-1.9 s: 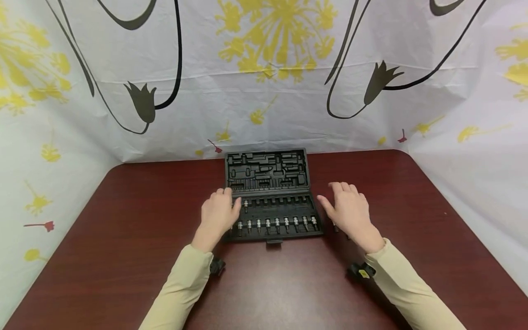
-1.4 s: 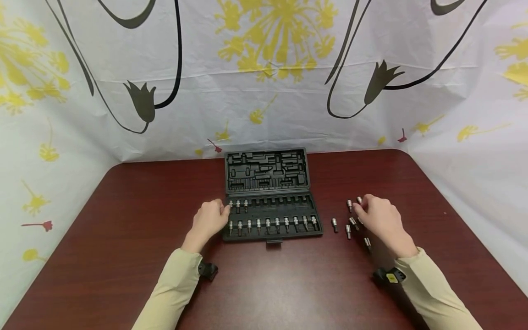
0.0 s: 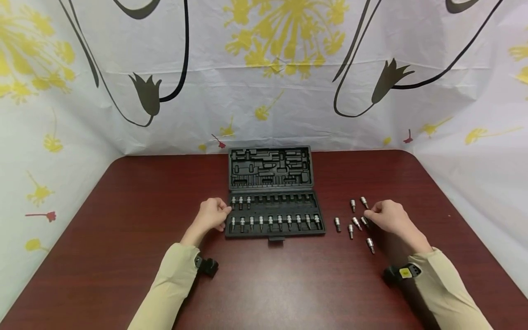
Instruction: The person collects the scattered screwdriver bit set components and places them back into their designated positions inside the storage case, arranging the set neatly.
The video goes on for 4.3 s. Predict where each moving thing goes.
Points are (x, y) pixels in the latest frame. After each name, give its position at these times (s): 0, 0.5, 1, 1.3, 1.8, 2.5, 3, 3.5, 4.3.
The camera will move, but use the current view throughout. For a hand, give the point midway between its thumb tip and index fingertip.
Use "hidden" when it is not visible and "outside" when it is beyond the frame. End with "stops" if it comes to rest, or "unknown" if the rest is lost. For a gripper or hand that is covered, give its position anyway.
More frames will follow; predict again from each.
right hand: (374, 216) (355, 205) (330, 200) (318, 198) (301, 197) (276, 194) (263, 196) (260, 198) (266, 199)

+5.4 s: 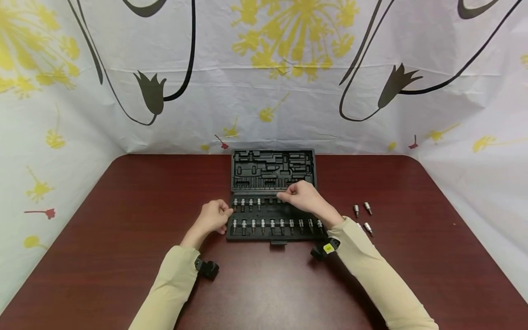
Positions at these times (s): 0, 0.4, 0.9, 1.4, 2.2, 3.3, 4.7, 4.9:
silver socket bit: (367, 208) (367, 208) (367, 208) (368, 208) (369, 207) (360, 202) (320, 197) (312, 196)
right hand: (287, 200) (303, 205) (321, 209) (345, 209) (374, 206) (365, 204) (328, 199) (320, 198)

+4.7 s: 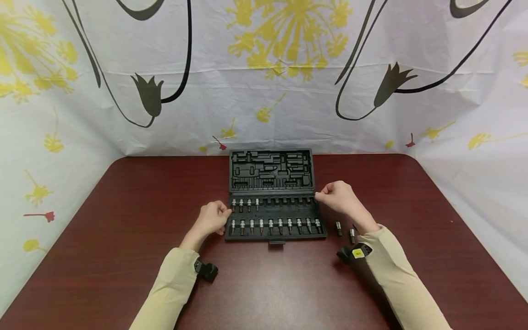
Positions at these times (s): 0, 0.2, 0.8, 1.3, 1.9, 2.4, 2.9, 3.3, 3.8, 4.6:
silver socket bit: (318, 196) (310, 196) (290, 196) (274, 197) (264, 200) stops
right hand: (325, 198) (317, 197) (300, 198) (286, 198) (274, 199) (271, 200) (274, 200) (273, 203) (281, 193) (304, 197)

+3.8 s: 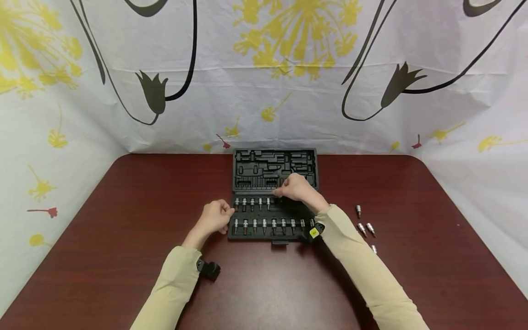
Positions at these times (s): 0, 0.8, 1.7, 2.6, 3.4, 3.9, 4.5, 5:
silver socket bit: (358, 211) (358, 211) (358, 211) (359, 211) (360, 212) (351, 207) (334, 204) (320, 203)
right hand: (285, 193) (308, 197) (348, 200) (366, 209) (367, 209) (361, 203) (345, 199) (330, 199)

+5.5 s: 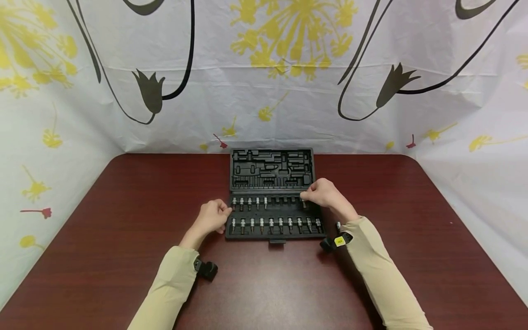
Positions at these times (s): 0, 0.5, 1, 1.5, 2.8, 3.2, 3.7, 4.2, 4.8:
silver socket bit: (304, 202) (293, 200) (281, 200) (273, 201) stops
right hand: (313, 197) (302, 196) (290, 194) (280, 197) (286, 196) (298, 196) (313, 197) (327, 202) (350, 210)

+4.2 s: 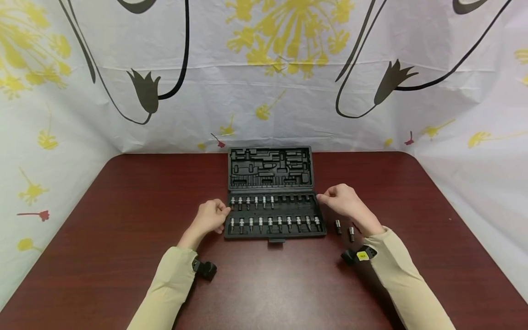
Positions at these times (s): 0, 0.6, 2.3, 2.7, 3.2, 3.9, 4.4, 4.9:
silver socket bit: (365, 225) (365, 225) (365, 225) (355, 217) (340, 210) (316, 205) (301, 201) (287, 198)
right hand: (326, 200) (348, 208) (372, 225) (363, 216) (349, 209) (326, 203) (311, 198) (295, 194)

